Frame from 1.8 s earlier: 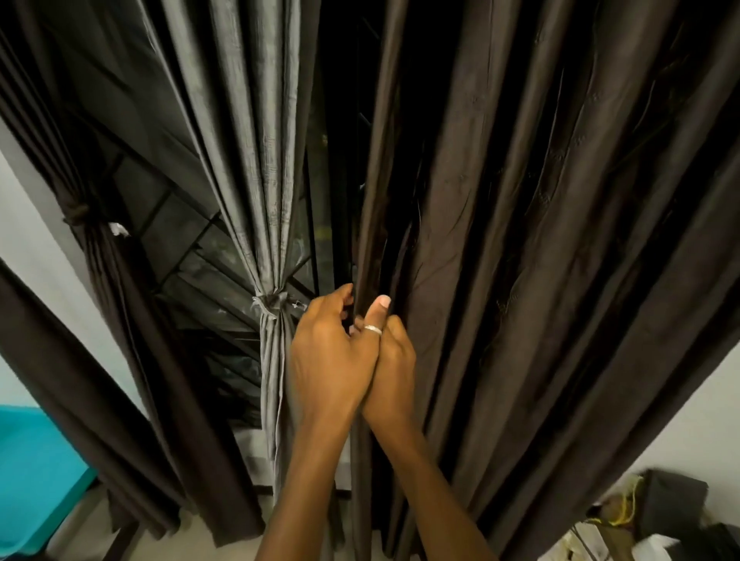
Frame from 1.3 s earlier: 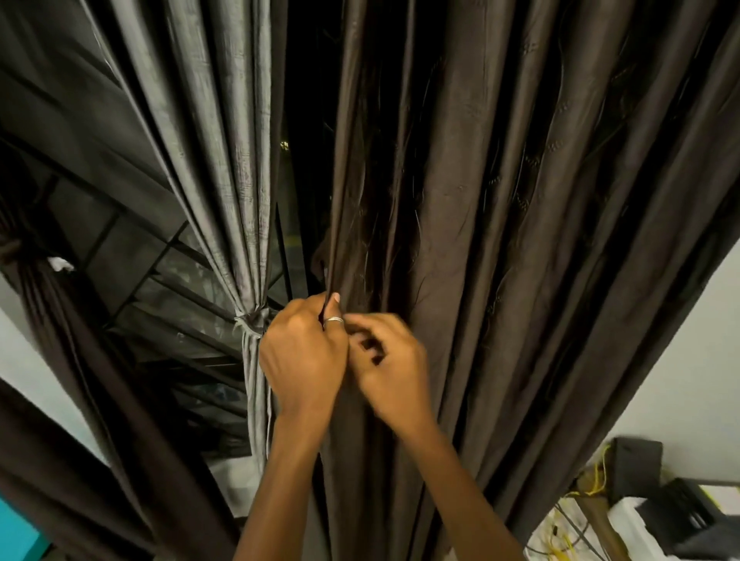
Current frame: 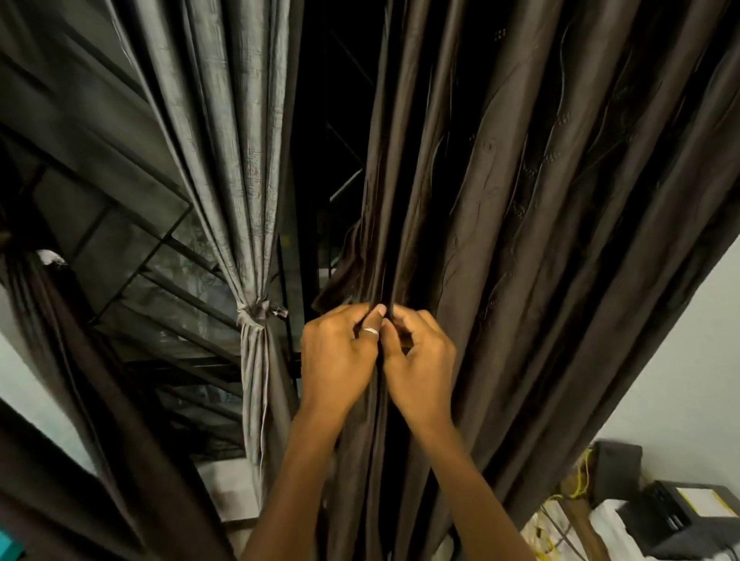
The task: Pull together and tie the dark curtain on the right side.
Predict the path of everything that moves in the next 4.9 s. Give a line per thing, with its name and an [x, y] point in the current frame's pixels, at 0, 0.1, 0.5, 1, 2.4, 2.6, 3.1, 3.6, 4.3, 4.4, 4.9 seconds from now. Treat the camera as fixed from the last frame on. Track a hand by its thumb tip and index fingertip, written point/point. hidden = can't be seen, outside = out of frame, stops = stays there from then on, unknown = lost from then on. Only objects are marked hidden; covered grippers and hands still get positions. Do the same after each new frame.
dark brown curtain: [445, 272] [444, 273] [459, 271] [454, 270] [457, 267] [462, 262] [448, 273] [444, 274] [438, 256] [443, 256] [449, 265]
left hand: [376, 305]/[383, 317] [374, 310]/[383, 321] [408, 290]/[375, 335] [375, 283]/[357, 325] [402, 287]/[384, 335] [405, 288]/[385, 328] [371, 282]/[362, 326] [365, 273]/[356, 314] [430, 275]/[429, 311] [449, 273]/[427, 317] [442, 284]/[435, 324]
right hand: [389, 320]/[385, 304] [387, 321]/[383, 305] [388, 336]/[380, 348] [466, 301]/[503, 280] [384, 331]/[382, 332] [383, 332]/[383, 336] [492, 291]/[541, 278] [521, 286]/[524, 298] [431, 289]/[423, 292] [436, 295]/[429, 305] [445, 315]/[439, 328]

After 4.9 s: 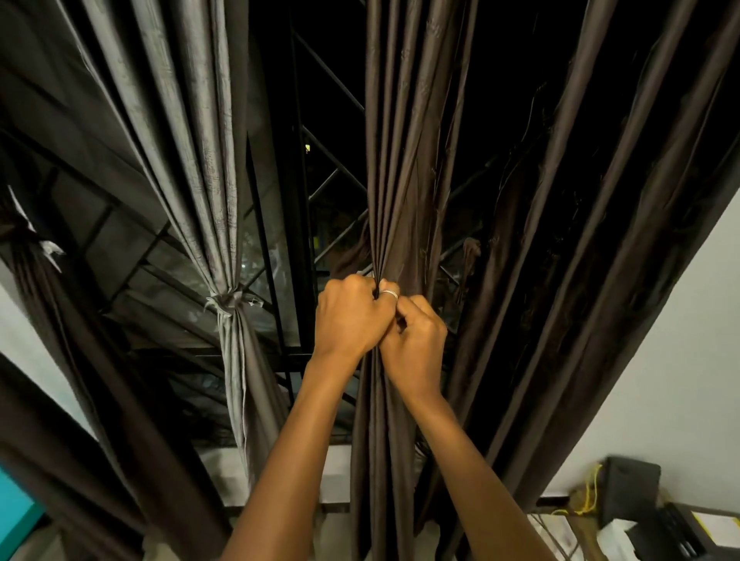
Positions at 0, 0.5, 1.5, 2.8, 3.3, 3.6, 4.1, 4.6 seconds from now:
dark brown curtain: [399, 260] [391, 249] [375, 231] [385, 225] [394, 229] [385, 231] stops
left hand: [386, 278]/[375, 317] [375, 281]/[360, 319] [346, 275]/[349, 278] [365, 248]/[351, 219] [380, 267]/[383, 234] [366, 257]/[376, 240] [379, 258]/[374, 227] [390, 255]/[388, 226]
right hand: [393, 309]/[385, 322] [412, 269]/[408, 257] [375, 229]/[378, 211] [394, 224]/[413, 224] [386, 250]/[388, 250] [383, 254]/[369, 237] [399, 255]/[372, 238] [392, 253]/[401, 274]

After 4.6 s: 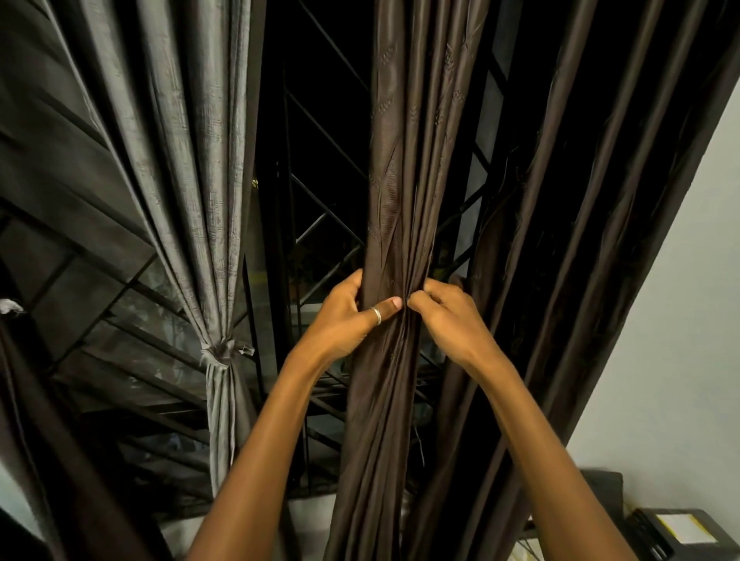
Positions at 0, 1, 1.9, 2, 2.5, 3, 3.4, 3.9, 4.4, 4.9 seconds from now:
dark brown curtain: [393, 278] [391, 270] [400, 266] [396, 266] [403, 263] [401, 261] [397, 260] [400, 254] [397, 248] [397, 254]
left hand: [399, 299]/[393, 271] [398, 291]/[360, 244] [392, 301]/[397, 283] [383, 289]/[392, 280] [392, 281]/[396, 279] [389, 282]/[396, 273] [374, 294]/[385, 291] [388, 298]/[385, 298] [386, 292]/[380, 299] [386, 282]/[380, 292]
right hand: [402, 297]/[414, 317] [403, 276]/[415, 292] [410, 281]/[412, 276] [409, 283]/[411, 278] [376, 328]/[379, 321] [388, 321]/[392, 333] [412, 300]/[408, 299] [404, 276]/[411, 276] [388, 268]/[404, 264] [386, 314]/[397, 296]

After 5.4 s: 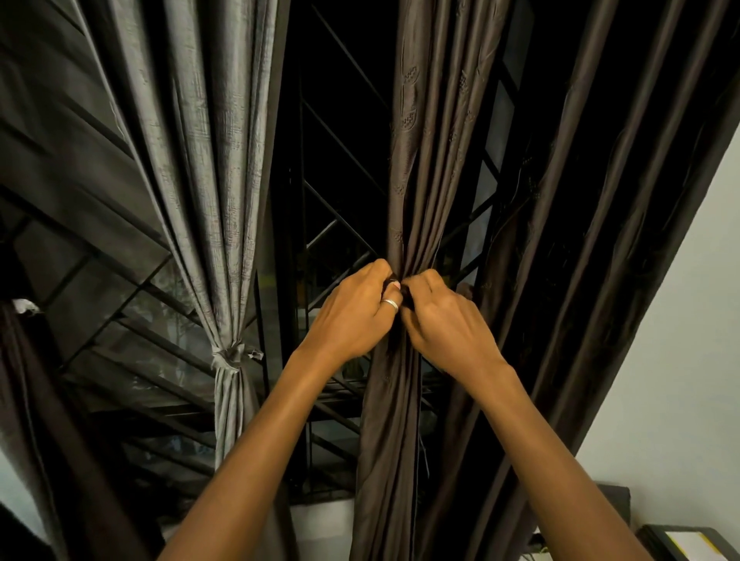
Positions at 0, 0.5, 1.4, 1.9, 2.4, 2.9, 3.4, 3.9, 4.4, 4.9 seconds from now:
dark brown curtain: [572, 278] [572, 278] [572, 278] [572, 278] [572, 278] [572, 278] [578, 289] [580, 293] [557, 286] [529, 289]
brown fabric curtain tie: [402, 289] [403, 295] [401, 293] [399, 291] [405, 273] stops
left hand: [397, 283]/[390, 293] [388, 284]/[385, 290] [377, 297]/[375, 291] [393, 321]/[381, 294] [400, 338]/[379, 317] [483, 338]/[475, 329] [515, 330]/[493, 323] [497, 313]/[504, 341] [464, 305]/[471, 336] [433, 295]/[434, 325]
right hand: [403, 306]/[408, 285] [419, 300]/[418, 301] [423, 304]/[434, 299] [408, 327]/[422, 304] [418, 335]/[418, 326] [506, 303]/[536, 290] [498, 331]/[496, 333] [491, 337]/[498, 349] [571, 310]/[601, 301] [593, 319]/[597, 328]

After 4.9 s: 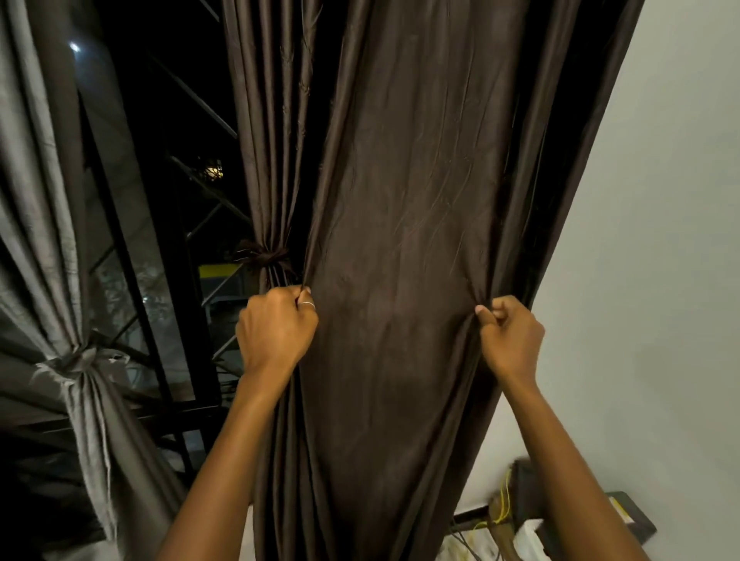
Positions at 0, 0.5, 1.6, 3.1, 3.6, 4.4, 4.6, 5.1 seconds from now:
dark brown curtain: [416, 278] [471, 263] [470, 271] [485, 270] [478, 270] [474, 268] [469, 271] [451, 270]
left hand: [302, 288]/[301, 322] [405, 306]/[404, 340] [409, 291]/[400, 323] [437, 288]/[422, 337] [428, 286]/[417, 319] [397, 285]/[392, 324] [419, 291]/[413, 330] [448, 297]/[444, 329]
right hand: [482, 307]/[485, 317] [411, 319]/[410, 330] [459, 311]/[466, 298] [432, 312]/[425, 315] [429, 325]/[420, 330] [562, 294]/[567, 306] [532, 305]/[538, 320] [446, 324]/[448, 330]

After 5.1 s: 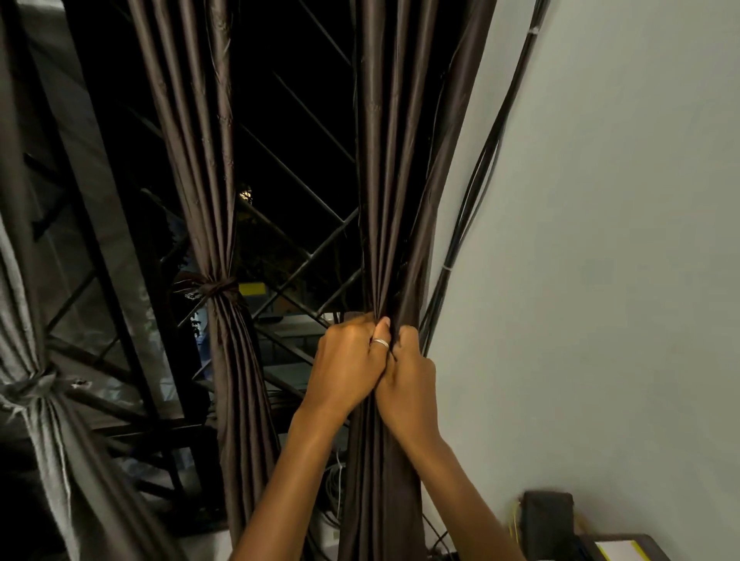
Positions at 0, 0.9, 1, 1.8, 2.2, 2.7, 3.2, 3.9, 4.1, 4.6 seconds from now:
left hand: [382, 318]/[377, 350] [380, 324]/[373, 355] [380, 325]/[370, 359] [366, 329]/[362, 331] [384, 359]/[378, 335] [383, 359]/[371, 337] [398, 355]/[393, 322] [395, 356]/[384, 308] [392, 355]/[379, 308] [385, 343]/[366, 317]
right hand: [383, 346]/[383, 352] [397, 315]/[419, 287] [397, 305]/[423, 276] [383, 312]/[390, 307] [396, 332]/[395, 345] [390, 329]/[387, 335] [387, 338]/[382, 337] [380, 340]/[384, 320] [381, 337]/[383, 330] [394, 339]/[412, 355]

